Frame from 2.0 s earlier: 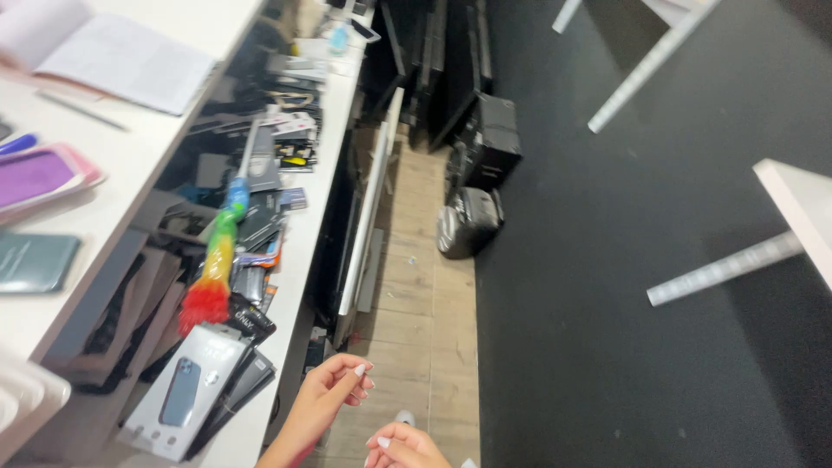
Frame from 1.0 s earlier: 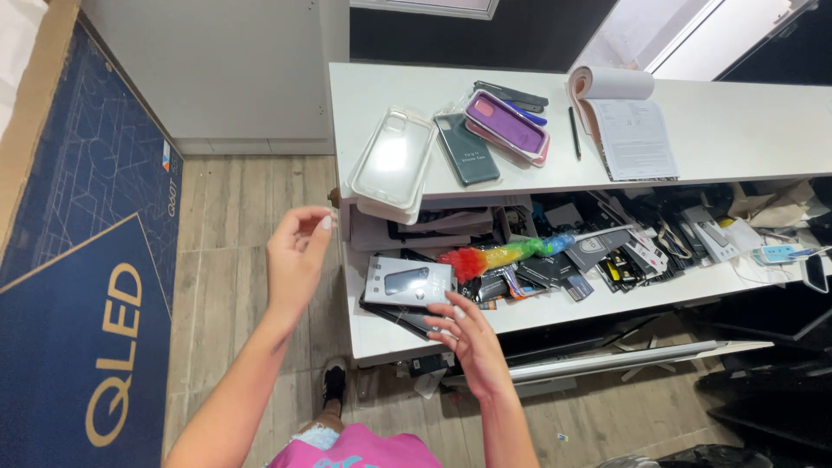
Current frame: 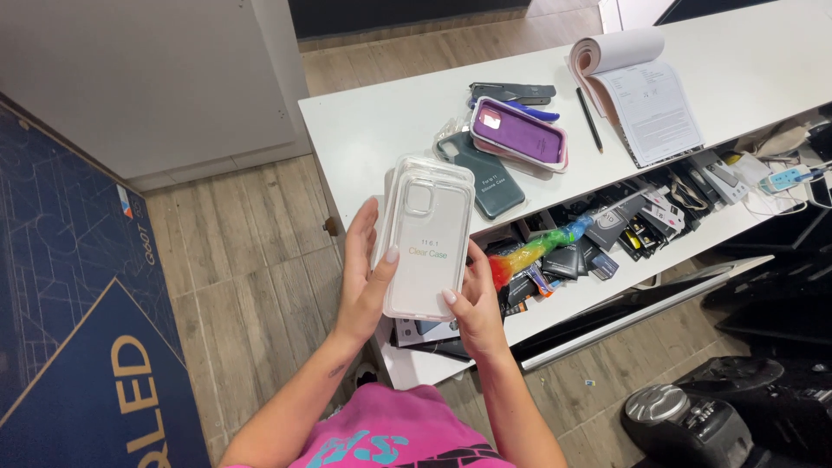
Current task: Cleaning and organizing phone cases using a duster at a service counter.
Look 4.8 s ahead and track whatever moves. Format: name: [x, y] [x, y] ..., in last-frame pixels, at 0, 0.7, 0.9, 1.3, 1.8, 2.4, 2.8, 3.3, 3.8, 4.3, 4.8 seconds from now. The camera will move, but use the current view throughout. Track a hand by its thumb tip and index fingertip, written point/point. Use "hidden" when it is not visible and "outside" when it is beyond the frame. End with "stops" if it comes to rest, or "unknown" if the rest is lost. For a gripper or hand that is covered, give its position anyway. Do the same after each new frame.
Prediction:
clear phone case pack (11 6.1): [428, 247] [450, 366] [444, 398] [379, 420] [152, 433] [214, 336] [263, 353] [273, 354] [387, 367] [537, 398] [519, 398]
clear phone case pack (11 Pro Max): hidden hidden hidden hidden hidden [87, 392] [127, 386] [150, 397] [270, 401] [429, 418] [466, 421]
left hand: [394, 250]/[370, 203] [412, 374]/[415, 329] [401, 414]/[399, 364] [323, 449]/[330, 394] outside/[83, 418] [50, 424]/[79, 364] [86, 424]/[114, 365] [107, 439]/[134, 374] [239, 433]/[253, 379] [415, 447]/[407, 395] [470, 445]/[455, 396]
right hand: [443, 289]/[462, 234] [474, 403]/[474, 332] [469, 433]/[463, 359] [410, 448]/[400, 380] [175, 451]/[178, 384] [235, 360]/[227, 338] [261, 353]/[203, 365] [265, 361]/[210, 380] [370, 382]/[330, 397] [516, 416]/[477, 430] [561, 398]/[534, 391]

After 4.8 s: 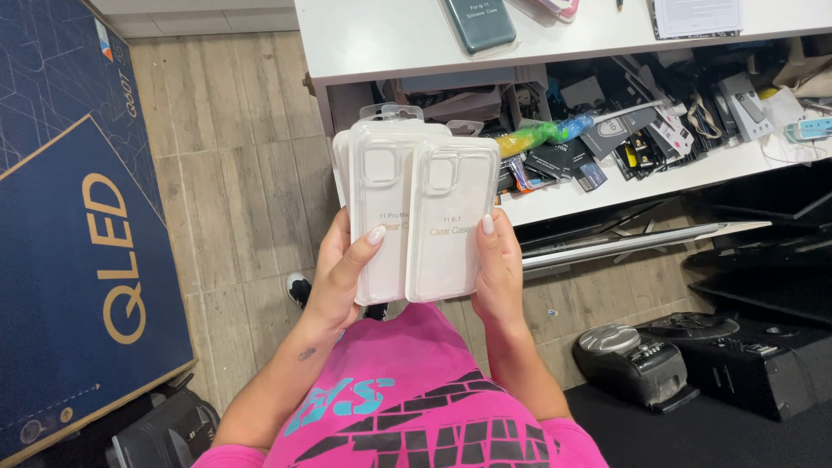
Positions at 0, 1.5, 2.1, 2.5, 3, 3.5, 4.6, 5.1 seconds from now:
clear phone case pack (11 6.1): [450, 221] [457, 221] [356, 202] [123, 178] outside outside outside outside
clear phone case pack (11 Pro Max): [383, 214] [386, 218] [273, 217] [33, 201] outside outside outside outside
left hand: [378, 228]/[380, 198] [385, 225]/[389, 200] [269, 224]/[280, 201] [39, 212]/[60, 187] outside outside outside outside
right hand: [490, 220]/[466, 218] [504, 225]/[485, 217] [393, 192]/[382, 187] [138, 155]/[143, 162] outside outside outside outside

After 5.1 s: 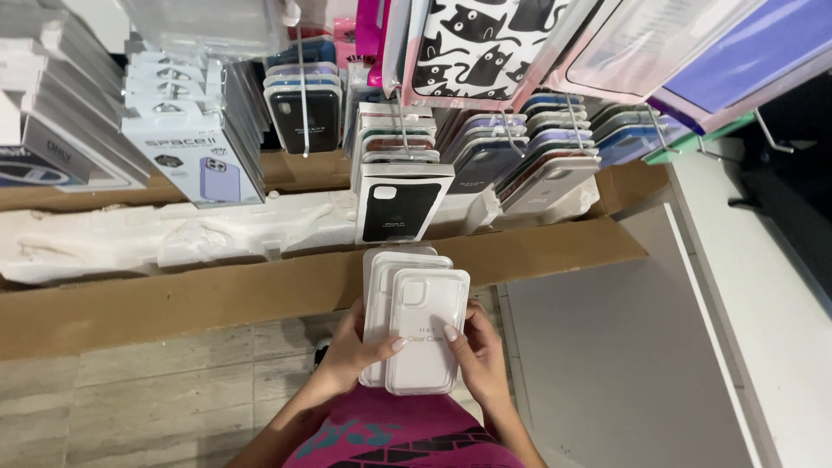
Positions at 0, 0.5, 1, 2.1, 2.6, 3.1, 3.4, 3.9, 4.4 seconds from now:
clear phone case pack (11 6.1): [426, 331] [419, 385] [418, 396] [221, 369] [220, 371] [232, 369] [207, 337] [281, 304] [265, 234]
clear phone case pack (11 Pro Max): [380, 316] [357, 372] [360, 382] [206, 358] [204, 353] [219, 351] [217, 320] [253, 298] [222, 308]
black phone case in white box: [402, 208] [402, 208] [403, 205] [299, 226] [276, 180] [273, 143] [266, 151] stops
left hand: [400, 341]/[392, 298] [386, 386]/[362, 349] [388, 390]/[363, 352] [231, 382]/[238, 336] [228, 384]/[241, 333] [239, 379]/[251, 330] [250, 346]/[243, 299] [260, 311]/[256, 279] [219, 317]/[218, 298]
right hand: [449, 328]/[447, 325] [441, 249]/[467, 211] [424, 237]/[457, 195] [332, 219]/[343, 203] [319, 184]/[319, 184] [316, 172]/[326, 163] [337, 262]/[320, 267] [341, 335]/[351, 313] [336, 263]/[347, 244]

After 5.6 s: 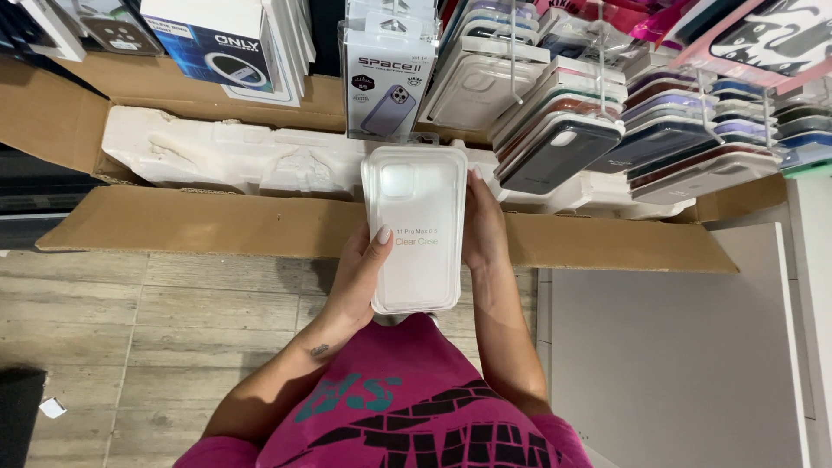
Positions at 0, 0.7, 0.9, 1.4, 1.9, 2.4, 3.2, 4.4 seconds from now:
clear phone case pack (11 Pro Max): [417, 230] [446, 227] [447, 228] [496, 186] [479, 143] [474, 107] [478, 96] [478, 96]
clear phone case pack (12 Pro): hidden [401, 210] [403, 210] [401, 233] [371, 227] [421, 249] [526, 260] [667, 170]
clear phone case pack (12 Pro): hidden hidden hidden [337, 203] [298, 200] [365, 206] [464, 226] [585, 260]
left hand: [394, 221]/[405, 207] [404, 221]/[408, 203] [418, 236]/[408, 213] [370, 223]/[362, 207] [330, 216]/[324, 203] [399, 227]/[382, 198] [492, 258]/[471, 218] [569, 255]/[556, 238]
right hand: [474, 170]/[452, 167] [470, 237]/[467, 229] [471, 238]/[469, 225] [522, 216]/[517, 200] [491, 172]/[483, 172] [492, 134]/[477, 147] [499, 283]/[504, 266] [642, 184]/[627, 182]

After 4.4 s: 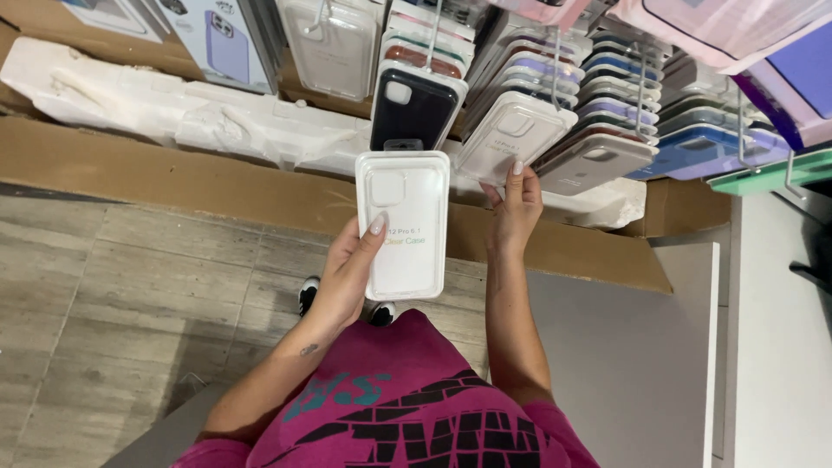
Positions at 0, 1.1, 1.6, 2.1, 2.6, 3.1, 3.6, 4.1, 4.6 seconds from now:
clear phone case pack (12 Pro): [512, 140] [532, 125] hidden hidden hidden hidden hidden hidden hidden
clear phone case pack (12 Pro): [404, 227] [508, 216] [520, 166] [530, 136] [518, 139] stops
clear phone case pack (11 Pro Max): [403, 156] [461, 198] [391, 194] [452, 205] [435, 211] [321, 147] [300, 93] [315, 54] [318, 29]
left hand: [380, 218]/[390, 204] [439, 197]/[446, 179] [343, 194]/[361, 177] [403, 188]/[432, 176] [396, 196]/[425, 188] [274, 144]/[298, 140] [266, 82]/[281, 80] [289, 65]/[266, 45] [286, 93]/[259, 56]
right hand: [522, 166]/[513, 166] [515, 243]/[522, 223] [528, 197]/[530, 186] [512, 168]/[502, 173] [479, 181]/[442, 184] [351, 195]/[351, 174] [334, 150]/[336, 142] [351, 102]/[349, 107] [330, 130]/[326, 138]

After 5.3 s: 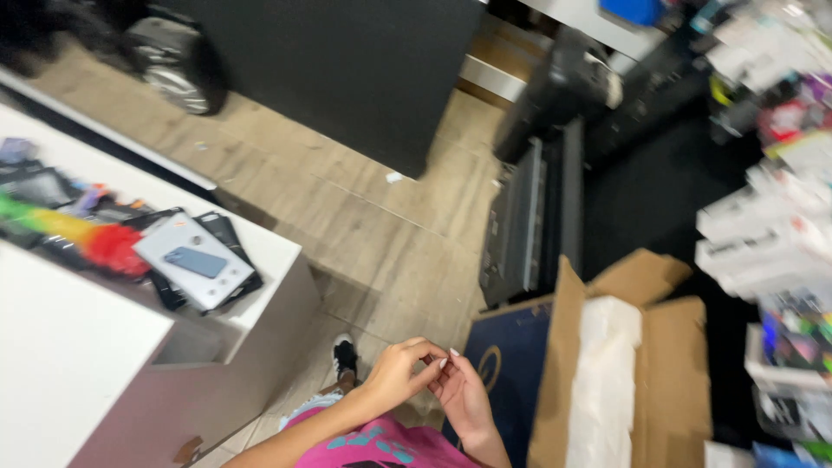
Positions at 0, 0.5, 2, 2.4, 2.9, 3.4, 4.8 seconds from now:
dark green silicone phone case: hidden outside outside outside outside outside [68, 140]
white box picturing a blue phone case: [194, 261] [194, 261] [185, 246] stops
left hand: [442, 361]/[445, 359] [259, 215]/[262, 211] [214, 221]/[192, 232] [211, 226]/[146, 251] [37, 149]/[23, 160] outside [85, 102]/[68, 135]
right hand: [452, 353]/[439, 352] [296, 244]/[293, 254] [254, 141]/[262, 145] [214, 144]/[222, 149] [152, 98]/[162, 101] [109, 70]/[119, 72] outside

